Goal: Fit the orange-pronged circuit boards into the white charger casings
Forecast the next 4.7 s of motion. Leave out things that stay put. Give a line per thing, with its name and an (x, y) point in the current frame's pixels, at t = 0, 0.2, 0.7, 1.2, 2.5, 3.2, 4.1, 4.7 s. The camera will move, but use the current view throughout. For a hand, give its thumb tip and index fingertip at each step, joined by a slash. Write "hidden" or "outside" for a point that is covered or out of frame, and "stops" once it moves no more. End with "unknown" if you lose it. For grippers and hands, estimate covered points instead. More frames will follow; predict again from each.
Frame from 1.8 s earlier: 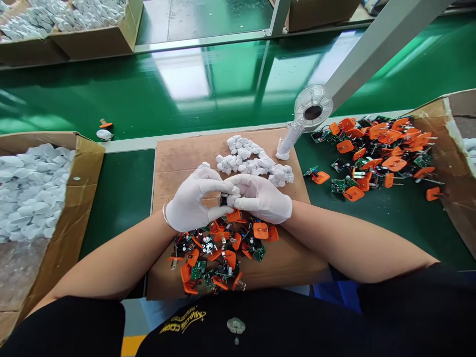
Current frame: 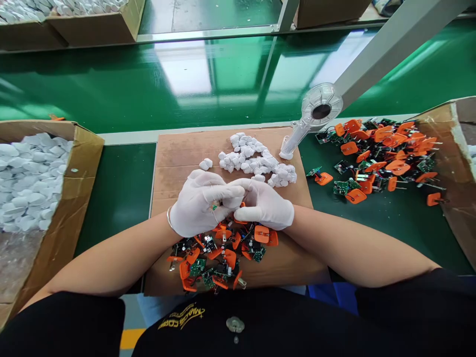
orange-pronged circuit board: (218, 205) (220, 209) (218, 211) (220, 209) (219, 214) hidden hidden (222, 215)
white charger casing: (232, 202) (235, 202) (231, 210) (232, 211) (230, 214) hidden (227, 209) (231, 217)
left hand: (234, 202)/(244, 194) (234, 209)/(247, 190) (242, 215)/(235, 209) (242, 211)/(236, 204) (241, 223)/(250, 200) (231, 204)/(248, 199) (243, 227)/(246, 189) (241, 210)/(234, 213)
right hand: (231, 217)/(228, 197) (230, 214)/(227, 202) (225, 226)/(233, 216) (225, 224)/(233, 211) (239, 214)/(242, 196) (236, 210)/(247, 192) (232, 214)/(229, 203) (227, 231)/(238, 218)

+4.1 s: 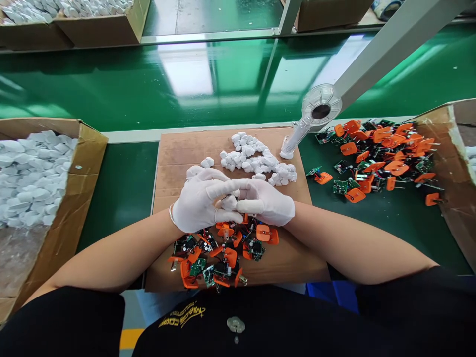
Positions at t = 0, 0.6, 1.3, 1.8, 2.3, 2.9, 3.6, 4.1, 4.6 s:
orange-pronged circuit board: hidden (224, 210) hidden hidden hidden (196, 124) (43, 126) stops
white charger casing: (229, 203) (233, 212) (231, 206) (229, 201) (229, 204) (180, 118) (27, 124) stops
white charger casing: (207, 162) (207, 162) (207, 162) (207, 162) (207, 162) (207, 162) (211, 159) (208, 149) (207, 163)
left hand: (244, 224)/(247, 186) (242, 207)/(234, 210) (244, 218)/(238, 210) (241, 214)/(237, 191) (240, 207)/(238, 194) (198, 118)/(192, 116) (219, 165)/(224, 150) (220, 155)/(223, 152) (210, 168)/(210, 156)
right hand: (233, 210)/(230, 200) (228, 228)/(239, 215) (230, 220)/(244, 214) (241, 205)/(230, 198) (236, 208)/(230, 202) (247, 177)/(244, 165) (247, 178)/(247, 166) (243, 183)/(243, 171) (238, 186)/(241, 179)

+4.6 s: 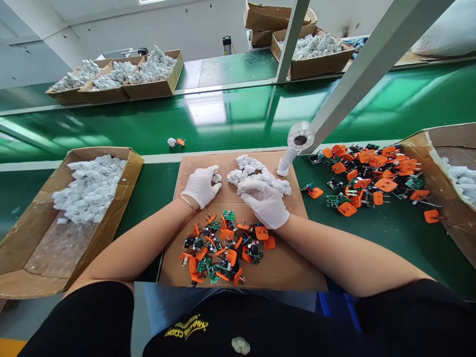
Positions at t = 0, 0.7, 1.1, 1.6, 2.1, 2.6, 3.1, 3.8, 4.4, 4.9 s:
white charger casing: (216, 178) (225, 198) (224, 205) (206, 200) (194, 197) stops
orange-pronged circuit board: hidden hidden hidden hidden (196, 230) (205, 198) (205, 203) (220, 216) (203, 199) (213, 217)
left hand: (219, 183)/(220, 173) (234, 196)/(239, 195) (234, 204)/(237, 203) (197, 194)/(199, 193) (197, 233)/(198, 228) (201, 187)/(203, 185) (215, 208)/(204, 188) (223, 223)/(223, 207) (206, 201)/(206, 189) (217, 224)/(216, 211)
right hand: (239, 195)/(242, 190) (235, 202)/(234, 188) (234, 203)/(232, 194) (237, 199)/(237, 189) (234, 197)/(235, 190) (235, 201)/(236, 192) (236, 199)/(233, 197) (230, 222)/(228, 211) (232, 212)/(231, 199) (232, 216)/(232, 205)

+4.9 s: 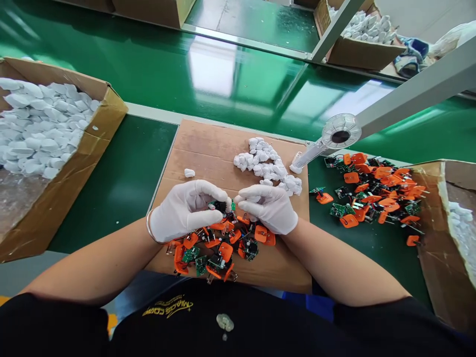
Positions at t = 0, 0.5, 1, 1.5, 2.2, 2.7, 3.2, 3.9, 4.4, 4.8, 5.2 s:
orange-pronged circuit board: (220, 206) (221, 204) (224, 206) (226, 208) (228, 210) (226, 213) (228, 221) (227, 223) (229, 222) stops
white charger casing: (253, 200) (248, 204) (248, 210) (244, 206) (244, 206) (240, 212) (241, 221) stops
left hand: (224, 215)/(226, 200) (228, 211)/(228, 197) (228, 218)/(232, 197) (227, 220)/(233, 199) (226, 218)/(235, 201) (229, 219)/(236, 206) (236, 219)/(241, 220) (243, 217)/(245, 216) (240, 226)/(243, 210) (242, 225)/(245, 209) (241, 224)/(246, 207)
right hand: (239, 207)/(240, 194) (242, 217)/(239, 201) (245, 225)/(246, 205) (241, 216)/(238, 198) (240, 216)/(237, 199) (244, 223)/(243, 208) (241, 232)/(230, 201) (235, 232)/(235, 205) (234, 231)/(225, 215) (237, 228)/(231, 213) (239, 224)/(233, 211)

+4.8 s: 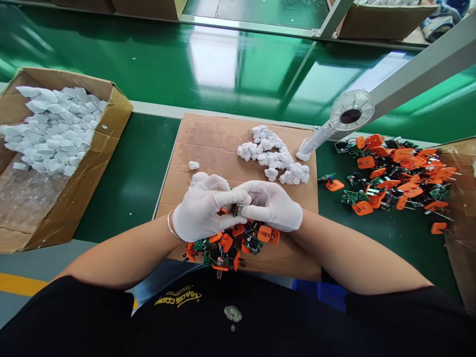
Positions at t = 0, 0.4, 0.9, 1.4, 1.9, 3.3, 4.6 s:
orange-pronged circuit board: (234, 209) (233, 208) (231, 209) (235, 213) (238, 220) (225, 208) (229, 230)
white charger casing: (243, 205) (243, 206) (242, 212) hidden hidden (237, 209) (241, 230)
left hand: (246, 213)/(247, 196) (244, 212)/(248, 194) (244, 214)/(248, 195) (250, 218)/(246, 203) (250, 218)/(250, 209) (249, 223)/(243, 222) (259, 247)/(256, 218)
right hand: (239, 215)/(234, 201) (241, 211)/(236, 199) (244, 211)/(236, 198) (239, 220)/(235, 210) (248, 223)/(235, 201) (233, 246)/(231, 229) (256, 233)/(250, 209)

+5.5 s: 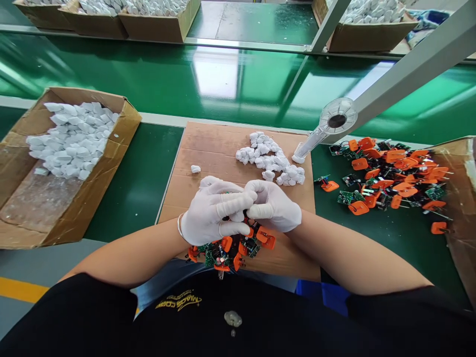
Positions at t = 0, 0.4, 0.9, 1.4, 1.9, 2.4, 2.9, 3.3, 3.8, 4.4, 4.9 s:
orange-pronged circuit board: hidden hidden hidden hidden hidden hidden (203, 200) (203, 151) (189, 135) (157, 99) (157, 99)
white charger casing: hidden hidden hidden hidden hidden hidden (213, 196) (189, 137) (173, 125) (139, 100) (139, 100)
left hand: (253, 233)/(264, 196) (247, 225)/(254, 188) (246, 222)/(244, 216) (251, 222)/(245, 220) (246, 210)/(241, 202) (247, 212)/(247, 201) (226, 190)/(225, 175) (204, 136)/(200, 132) unknown
right hand: (249, 215)/(250, 201) (246, 208)/(245, 204) (234, 229)/(231, 219) (227, 232)/(244, 223) (237, 220)/(239, 204) (245, 214)/(239, 201) unknown

